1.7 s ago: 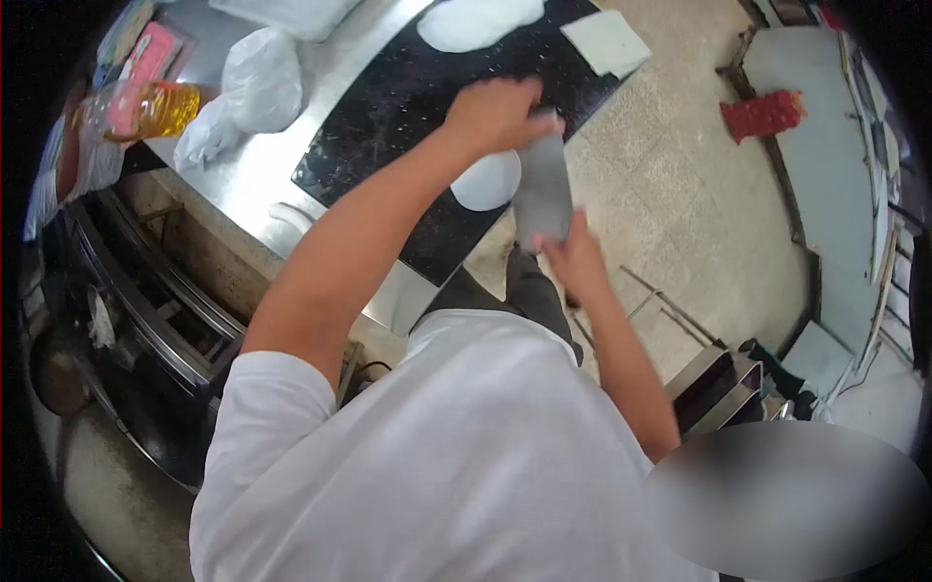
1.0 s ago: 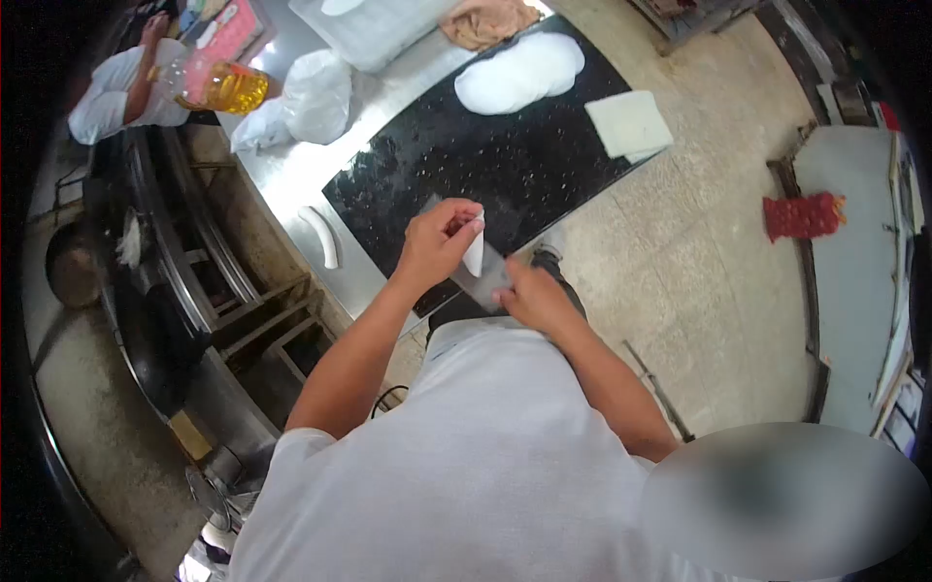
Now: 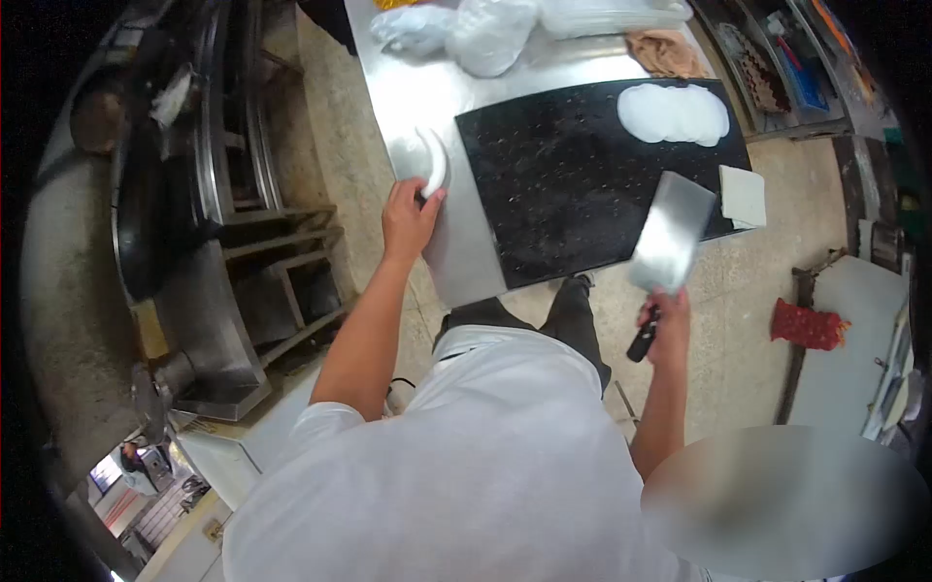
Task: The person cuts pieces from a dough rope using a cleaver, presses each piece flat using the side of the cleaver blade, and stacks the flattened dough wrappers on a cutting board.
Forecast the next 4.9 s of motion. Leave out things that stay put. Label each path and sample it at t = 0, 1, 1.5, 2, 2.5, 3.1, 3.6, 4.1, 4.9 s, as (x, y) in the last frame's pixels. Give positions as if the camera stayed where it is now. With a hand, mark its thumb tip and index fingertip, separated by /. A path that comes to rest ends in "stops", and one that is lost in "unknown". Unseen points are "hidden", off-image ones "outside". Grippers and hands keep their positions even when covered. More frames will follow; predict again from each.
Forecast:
steel cleaver with black handle: (670, 240) (698, 322) (691, 237) (615, 248) (622, 242) (605, 269) (628, 253) (650, 251) (599, 240)
left hand: (438, 193)/(422, 184) (610, 256)/(628, 228) (657, 250)/(671, 202) (650, 246)/(678, 222) (648, 247)/(680, 230) (637, 265)/(664, 242) (661, 254)/(687, 227) (681, 250)/(709, 226) (613, 221)/(620, 202)
right hand: (658, 283)/(658, 282) (688, 373)/(682, 370) (683, 271)/(677, 278) (626, 268)/(633, 267) (613, 275)/(639, 264) (598, 299)/(625, 285) (626, 277)/(648, 268) (640, 278)/(667, 272) (603, 274)/(622, 263)

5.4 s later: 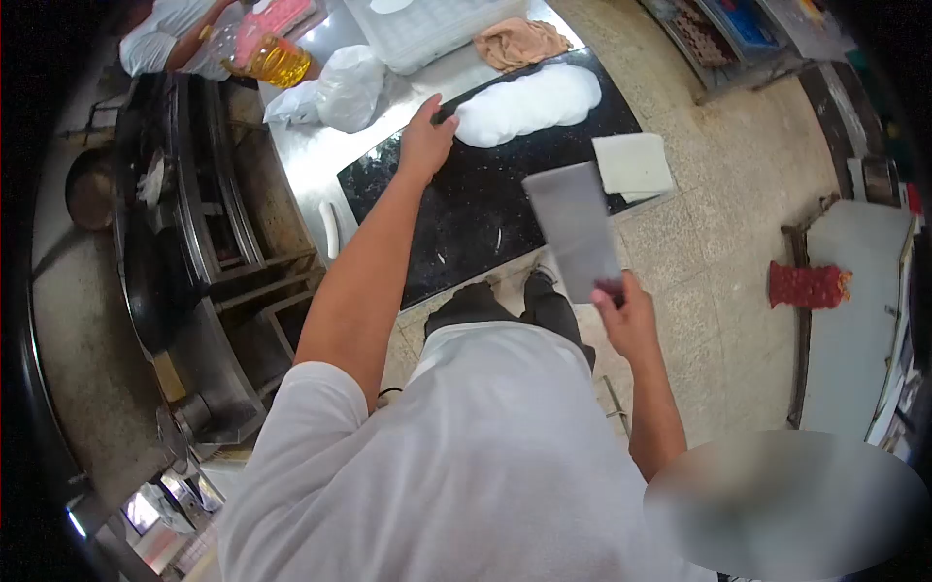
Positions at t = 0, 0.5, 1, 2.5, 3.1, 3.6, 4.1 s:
steel cleaver with black handle: (577, 240) (587, 215) (345, 266) (502, 255) (506, 244) (516, 240) (524, 242)
left hand: (458, 120)/(445, 103) (335, 256)/(321, 254) (326, 247)/(323, 238) (528, 242)/(556, 204) (527, 242)/(563, 212) (540, 231)/(572, 200) (547, 240)/(574, 206)
right hand: (591, 296)/(604, 290) (578, 258)/(577, 261) (370, 293)/(374, 286) (514, 262)/(529, 263) (503, 274)/(542, 257) (507, 271)/(549, 253) (513, 279)/(552, 259)

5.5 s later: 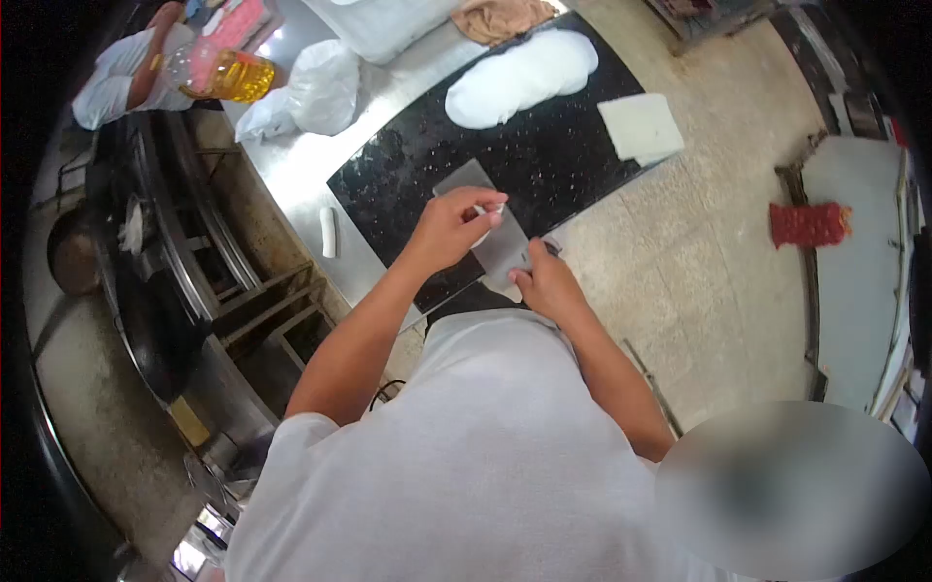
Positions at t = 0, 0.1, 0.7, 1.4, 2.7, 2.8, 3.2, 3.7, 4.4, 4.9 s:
steel cleaver with black handle: (495, 244) (501, 243) (636, 147) (352, 281) (483, 295) (492, 274) (499, 296) (504, 292) (541, 239) (552, 252)
white dough rope: (328, 231) (328, 231) (328, 231) (332, 241) (347, 238) stops
round white dough wrapper: (484, 221) (479, 218) (462, 103) stops
left hand: (492, 212)/(496, 188) (485, 198)/(488, 176) (388, 225)/(371, 205) (333, 265)/(323, 259) (510, 278)/(537, 241) (519, 271)/(546, 234) (502, 304)/(540, 276) (524, 290)/(553, 259) (560, 230)/(582, 191) (576, 245)/(598, 210)
right hand: (516, 271)/(531, 251) (527, 275)/(538, 254) (631, 183)/(627, 190) (383, 306)/(390, 302) (504, 301)/(517, 293) (511, 287)/(525, 287) (497, 318)/(525, 294) (504, 308)/(538, 286) (546, 269)/(576, 247) (556, 274)/(586, 250)

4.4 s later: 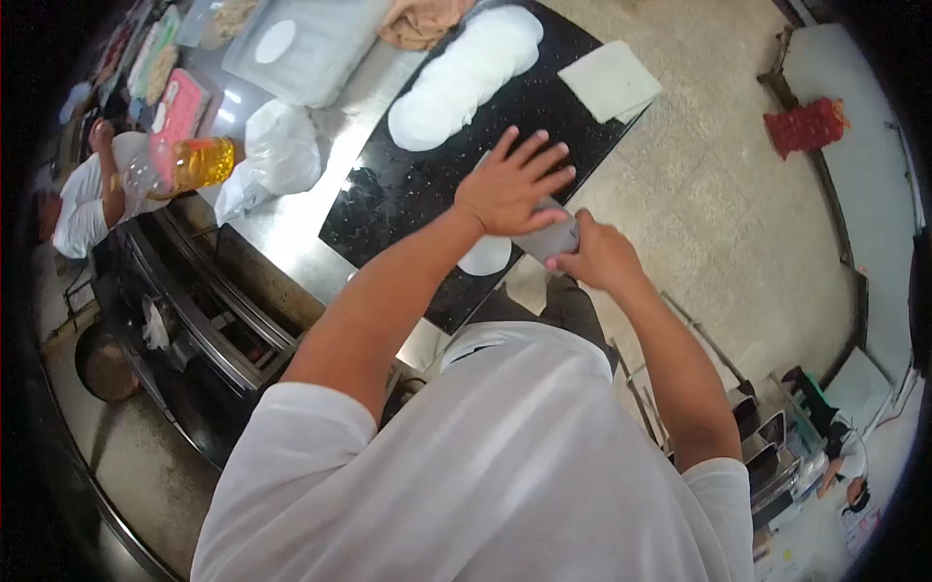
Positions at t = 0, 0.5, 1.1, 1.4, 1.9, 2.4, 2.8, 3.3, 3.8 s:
steel cleaver with black handle: (542, 233) (557, 242) (540, 211) (534, 293) (485, 267) (606, 154) (608, 129) (377, 334) (469, 320)
white dough rope: (354, 288) (354, 288) (354, 288) (354, 288) (354, 288) (353, 291) (353, 294) (341, 307) hidden
round white dough wrapper: (485, 253) (485, 253) (485, 253) (485, 253) (470, 253) (415, 121) stops
left hand: (559, 219)/(568, 171) (579, 229)/(591, 185) (560, 197)/(576, 149) (531, 248)/(503, 220) (467, 236)/(463, 216) (385, 158)/(358, 135) (373, 294)/(347, 292) (356, 309)/(344, 307) (365, 282)/(362, 294)
right hand: (556, 262)/(580, 229) (567, 263)/(592, 228) (553, 242)/(582, 207) (535, 341)/(563, 319) (504, 284)/(516, 260) (649, 204)/(656, 202) (611, 171)/(610, 173) (414, 353)/(418, 346) (516, 350)/(523, 337)

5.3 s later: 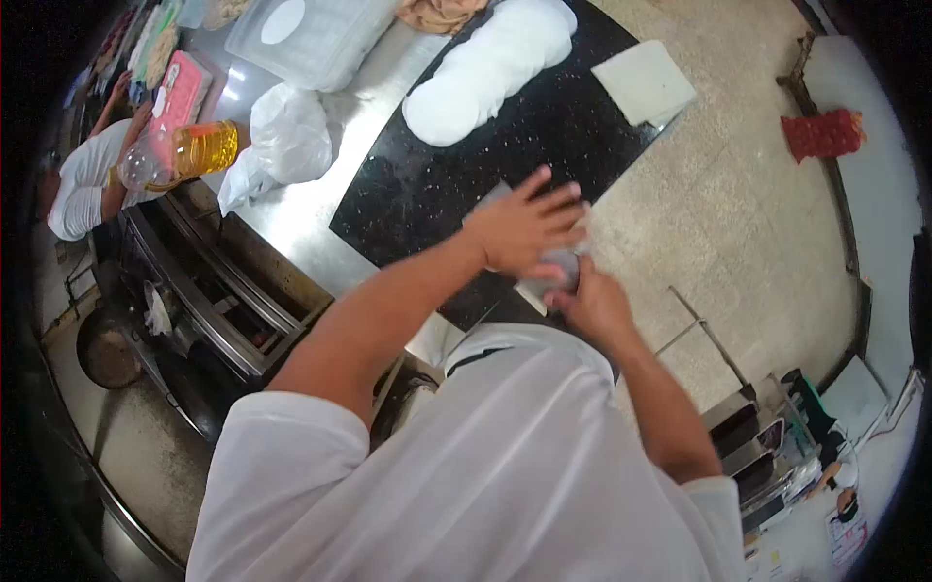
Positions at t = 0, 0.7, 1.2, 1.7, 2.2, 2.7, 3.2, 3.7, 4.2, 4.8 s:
steel cleaver with black handle: (542, 274) (549, 220) (559, 219) (578, 227) (559, 225) (556, 311) (507, 279) (657, 134) (630, 168) (639, 231)
round white dough wrapper: hidden (503, 240) (503, 240) (503, 240) (503, 240) (501, 234) (482, 244) (421, 138) (429, 169) (421, 123)
left hand: (553, 283)/(583, 240) (570, 210)/(581, 158) (584, 200)/(595, 150) (602, 210)/(617, 161) (574, 214)/(593, 159) (518, 235)/(503, 215) (482, 226)/(480, 204) (401, 144)/(396, 126) (397, 176)/(385, 149) (387, 113)/(377, 76)
right hand: (549, 301)/(578, 268) (557, 263)/(587, 228) (568, 260)/(598, 224) (591, 259)/(616, 218) (567, 257)/(595, 221) (559, 361)/(586, 348) (536, 293)/(544, 263) (680, 194)/(683, 190) (625, 211)/(632, 222) (628, 281)/(631, 286)

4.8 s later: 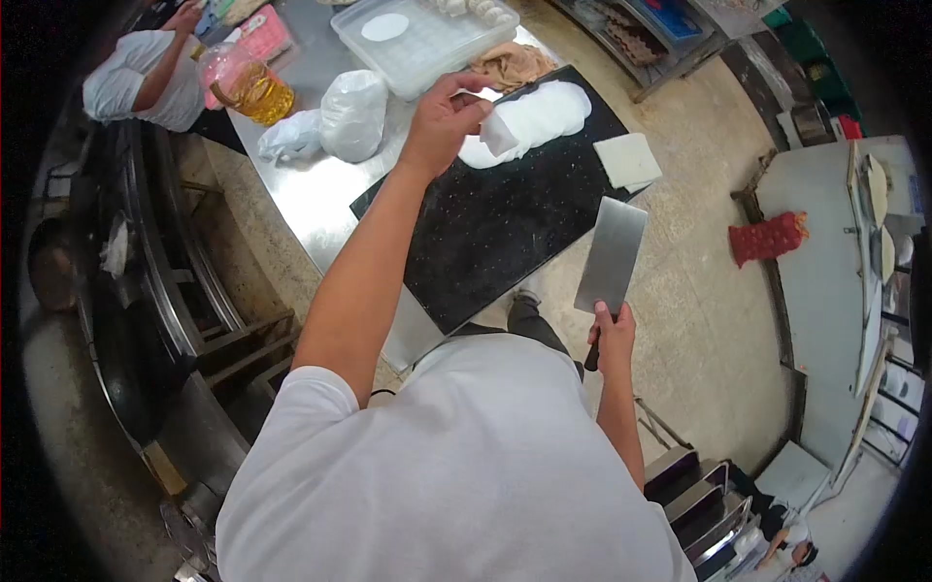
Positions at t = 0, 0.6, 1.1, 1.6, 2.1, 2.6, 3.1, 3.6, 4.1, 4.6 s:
steel cleaver with black handle: (612, 262) (678, 199) (510, 247) (366, 281) (552, 290) (626, 188) (539, 250) (535, 248) (542, 248) (550, 249)
white dough rope: (358, 273) (358, 273) (346, 266) (332, 272) (345, 261) (345, 261) hidden hidden hidden hidden
round white dough wrapper: (494, 129) (456, 146) stops
left hand: (489, 107)/(490, 84) (341, 207)/(333, 199) (354, 273)/(340, 268) (339, 275)/(334, 272) (492, 284)/(500, 256) (559, 251)/(567, 212) (564, 234)/(582, 198) (551, 243)/(572, 212) (563, 233)/(578, 201) (570, 238)/(583, 205)
right hand: (599, 301)/(600, 309) (668, 241)/(664, 246) (523, 294)/(524, 289) (406, 317)/(412, 312) (569, 339)/(570, 338) (624, 212)/(619, 223) (547, 261)/(555, 268) (540, 274)/(564, 257) (549, 275)/(573, 254) (556, 269)/(579, 253)

